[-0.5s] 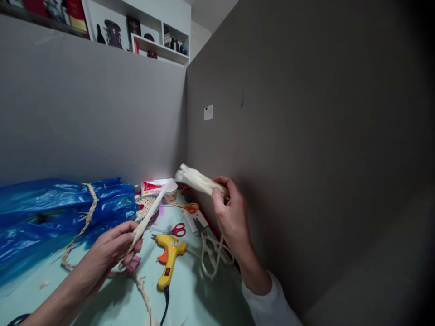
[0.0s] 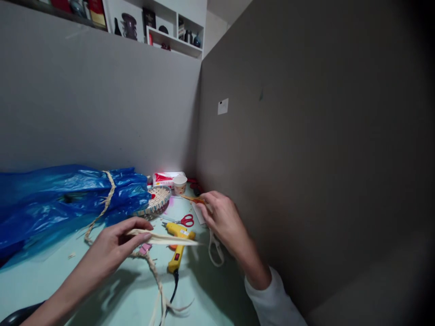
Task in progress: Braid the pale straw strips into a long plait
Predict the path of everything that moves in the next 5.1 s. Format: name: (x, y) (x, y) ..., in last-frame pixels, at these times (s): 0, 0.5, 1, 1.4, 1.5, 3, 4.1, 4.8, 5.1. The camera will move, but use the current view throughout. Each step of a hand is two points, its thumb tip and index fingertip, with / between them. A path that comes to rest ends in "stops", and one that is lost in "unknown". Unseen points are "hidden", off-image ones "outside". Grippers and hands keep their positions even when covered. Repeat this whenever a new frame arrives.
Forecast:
long braided straw plait: (90, 243) (90, 243) (90, 243) (90, 243) (90, 243) (90, 243) (90, 243) (90, 243) (113, 266)
wide pale corn husk: (217, 201) (221, 223) stops
narrow pale straw strip: (162, 239) (159, 226) (159, 224) (165, 257) (162, 258) (154, 280) outside (205, 305) (182, 282)
left hand: (155, 231)/(151, 233) (157, 224)/(156, 223) (156, 222)/(156, 224) (158, 225)/(156, 231) (157, 223)/(157, 228) (157, 233)/(150, 246) (125, 290)/(125, 307) (159, 315)/(149, 322) (150, 317)/outside
right hand: (198, 208)/(195, 207) (164, 228)/(164, 239) (161, 227)/(163, 235) (164, 226)/(164, 228) (162, 227)/(164, 229) (152, 237)/(165, 234) (145, 278)/(138, 287) (187, 244)/(192, 253) (171, 291)/(175, 305)

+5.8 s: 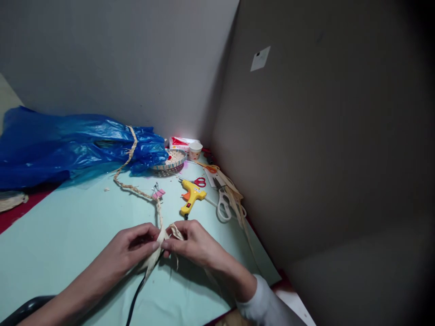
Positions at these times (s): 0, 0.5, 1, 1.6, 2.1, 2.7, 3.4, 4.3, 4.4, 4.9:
long braided straw plait: (137, 191) (125, 185) stops
narrow pale straw strip: (175, 233) (160, 228) (170, 225) (160, 226) (170, 219) (147, 254) (145, 247) (143, 247) (142, 247) (141, 253)
left hand: (166, 241)/(161, 248) (155, 223)/(152, 217) (155, 221)/(152, 220) (160, 221)/(156, 224) (158, 220)/(154, 227) unknown
right hand: (156, 245)/(163, 251) (158, 239)/(155, 248) (169, 233)/(173, 243) (157, 233)/(168, 238) (162, 224)/(163, 236) (152, 265)/(147, 256) (156, 223)/(162, 229) (156, 225)/(156, 232) (155, 224)/(156, 230) (152, 221)/(157, 228)

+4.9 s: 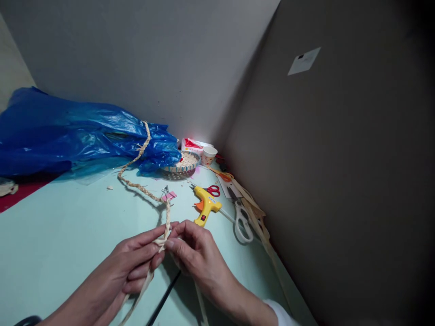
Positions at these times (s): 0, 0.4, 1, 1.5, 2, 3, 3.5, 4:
narrow pale straw strip: (146, 282) (137, 283) (140, 268) (124, 270) (138, 285) (124, 277) (118, 271) (123, 278)
right hand: (164, 237)/(168, 246) (173, 239)/(167, 251) (168, 243)/(168, 256) (169, 248)/(171, 255) (172, 238)/(171, 251) (185, 253)/(167, 255) (178, 243)/(170, 248) (179, 246)/(176, 252)

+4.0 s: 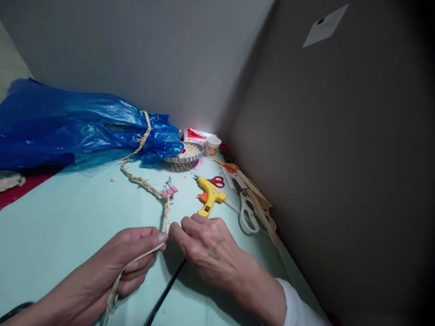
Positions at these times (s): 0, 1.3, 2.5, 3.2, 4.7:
narrow pale straw strip: (127, 266) (181, 237) (194, 282) (200, 306) hidden
right hand: (182, 237)/(179, 243) (170, 240)/(164, 249) (171, 232)/(174, 248) (176, 228)/(175, 251) (161, 277)/(154, 274)

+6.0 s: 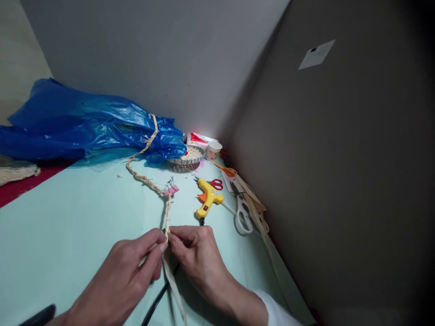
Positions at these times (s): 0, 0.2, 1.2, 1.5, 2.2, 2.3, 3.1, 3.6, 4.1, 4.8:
narrow pale straw strip: (171, 281) (179, 276) (154, 278) (154, 277) (152, 277) (133, 289) (141, 270) (140, 270) (155, 274) (159, 267)
left hand: (167, 243)/(156, 268) (164, 264)/(173, 272) (175, 236)/(174, 233) (179, 239)/(168, 239) (178, 237)/(167, 246) (177, 236)/(166, 246) (172, 231)/(166, 233) (172, 236)/(168, 239) (172, 235)/(165, 244) (165, 235)/(156, 254)
right hand: (171, 239)/(180, 258) (166, 237)/(162, 258) (174, 241)/(169, 236) (175, 242)/(172, 238) (175, 246)/(176, 247) (177, 244)/(178, 253) (177, 245)/(177, 231) (168, 241)/(166, 243) (169, 239)/(163, 245) (174, 239)/(177, 249)

